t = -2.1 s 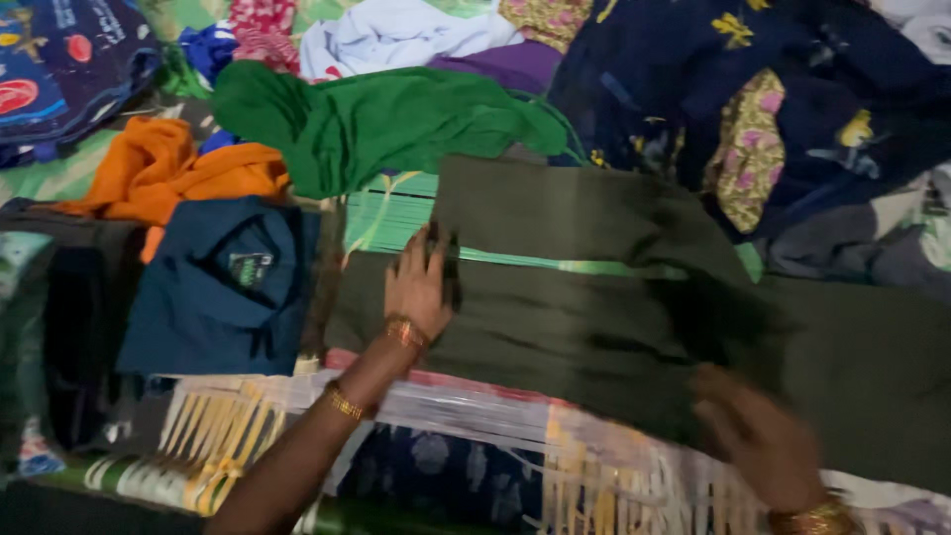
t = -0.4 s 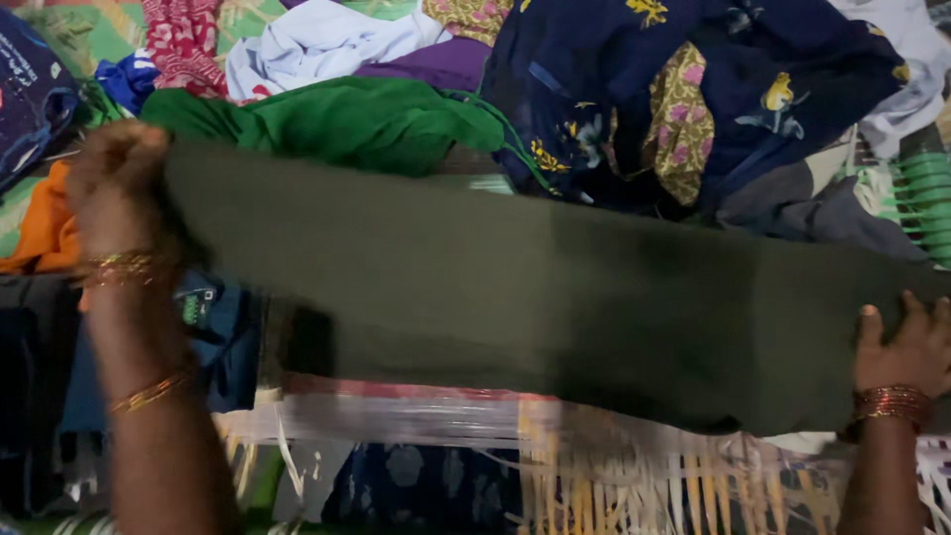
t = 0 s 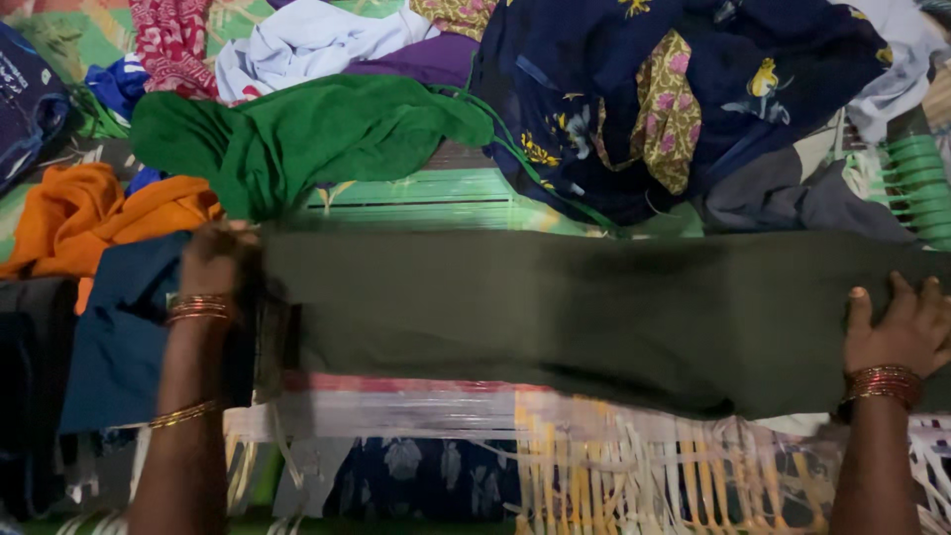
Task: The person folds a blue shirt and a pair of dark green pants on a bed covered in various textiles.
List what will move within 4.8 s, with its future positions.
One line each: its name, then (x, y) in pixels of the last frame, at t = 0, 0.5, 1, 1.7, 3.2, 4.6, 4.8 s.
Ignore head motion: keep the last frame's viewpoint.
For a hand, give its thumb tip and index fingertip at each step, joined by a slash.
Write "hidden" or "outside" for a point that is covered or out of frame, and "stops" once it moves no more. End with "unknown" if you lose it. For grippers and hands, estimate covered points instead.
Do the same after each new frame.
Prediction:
dark green pants: (594, 315) (609, 311) (632, 323) (615, 305) (611, 342) (652, 323) (649, 322)
left hand: (241, 235)/(236, 234) (203, 217)/(211, 244) (316, 321)/(297, 305) (240, 252)/(235, 232) (332, 358)/(297, 295) (356, 309)/(342, 269) (342, 309)/(332, 274)
right hand: (857, 296)/(895, 285) (868, 293)/(908, 283) (867, 297)/(908, 284) (698, 389)/(708, 349) (706, 412)/(715, 384) (759, 265)/(791, 224) (722, 271)/(749, 227)

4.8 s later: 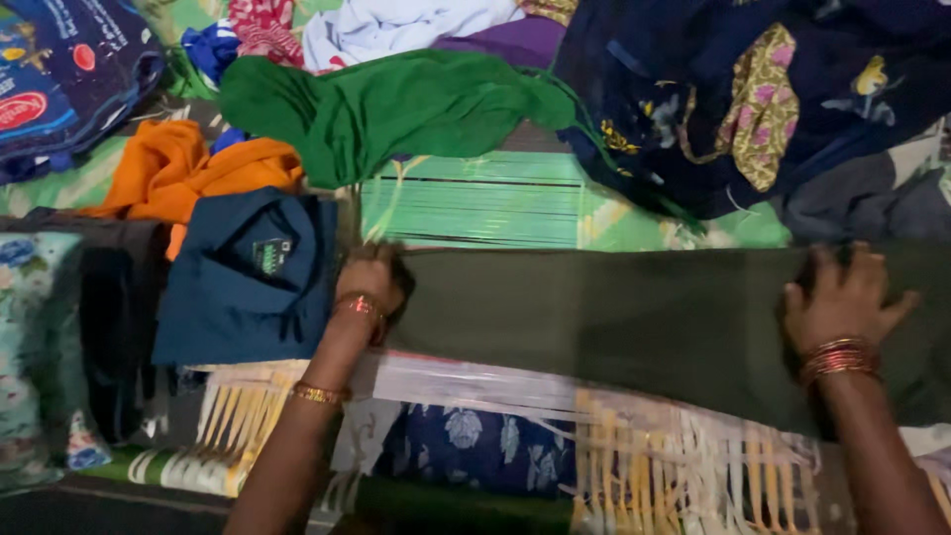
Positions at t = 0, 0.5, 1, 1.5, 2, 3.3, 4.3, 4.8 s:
dark green pants: (698, 330) (706, 332) (588, 307) (541, 295) (681, 306) (687, 333) (710, 317) (626, 285)
left hand: (396, 276)/(391, 241) (394, 283)/(390, 243) (233, 235)/(190, 201) (245, 220)/(217, 166) (697, 388)/(707, 329) (592, 344)/(573, 278) (745, 392)/(741, 321) (564, 270)/(598, 275)
right hand: (784, 287)/(819, 245) (646, 332)/(648, 294) (669, 321)/(688, 277) (524, 316)/(525, 272) (742, 272)/(708, 259) (725, 327)/(767, 283) (891, 365)/(948, 348) (582, 320)/(600, 272)

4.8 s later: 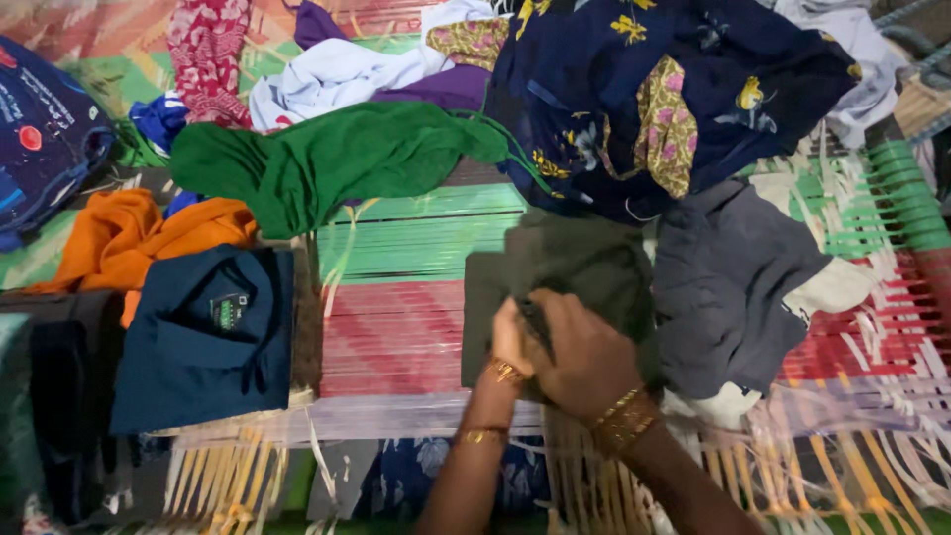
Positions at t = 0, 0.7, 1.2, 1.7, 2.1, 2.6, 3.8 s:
dark green pants: (565, 297) (542, 327) (552, 333) (542, 328) (536, 327) (542, 331) (535, 338)
left hand: (518, 292)/(550, 292) (505, 327)/(459, 297) (475, 317)/(461, 306) (463, 303)/(449, 303) (461, 297)/(449, 296) (464, 302)/(452, 301) (580, 272)/(566, 237)
right hand: (529, 337)/(538, 289) (538, 303)/(564, 260) (511, 360)/(522, 315) (612, 413)/(628, 416) (611, 398)/(622, 389) (616, 421)/(627, 414) (539, 392)/(542, 349)

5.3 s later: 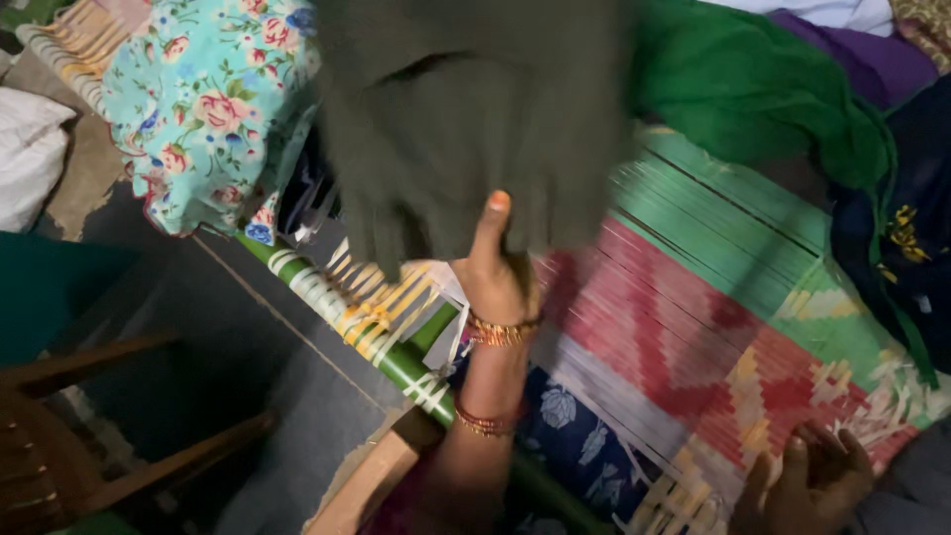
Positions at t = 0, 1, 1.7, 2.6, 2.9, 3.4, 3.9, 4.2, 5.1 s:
dark green pants: (475, 119) (435, 146) stops
left hand: (513, 210)/(501, 189) (606, 195)/(610, 161) (472, 133)/(430, 92) (696, 298)/(705, 226) (707, 348)/(704, 287) (706, 341)/(700, 287) (706, 335)/(702, 283) (719, 324)/(694, 284) (720, 316)/(691, 290)
right hand: (802, 450)/(839, 445) (772, 453)/(806, 445) (771, 451)/(792, 444) (911, 489)/outside (935, 516)/outside (898, 489)/(925, 487) (886, 471)/(922, 467) (861, 407)/(906, 394) (781, 64)/(818, 45)

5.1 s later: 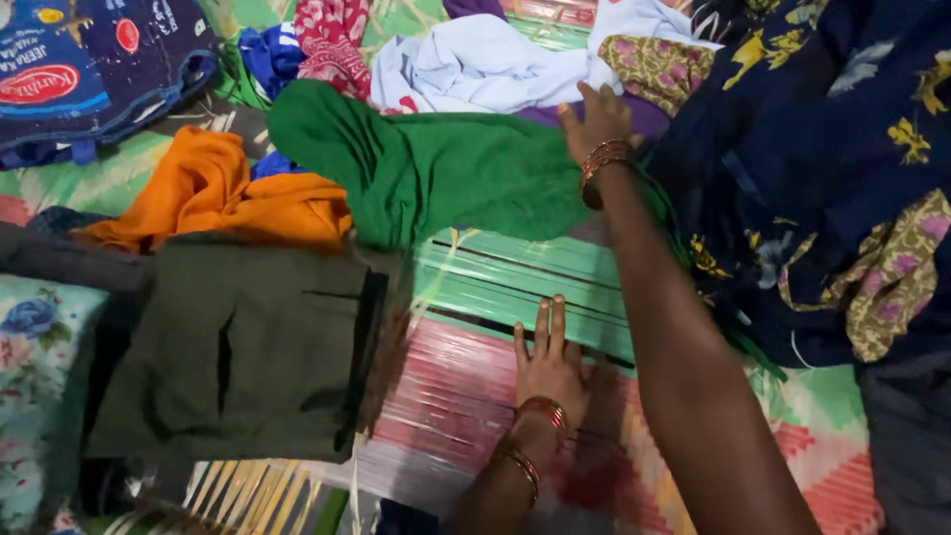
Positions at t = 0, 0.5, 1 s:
pale bluish-white garment: (490, 67) (493, 61) (740, 222)
left hand: (602, 369)/(569, 348) (591, 360)/(570, 345) (611, 350)/(569, 323)
right hand: (558, 114)/(581, 88) (605, 113)/(605, 91) (833, 361)/(850, 332)

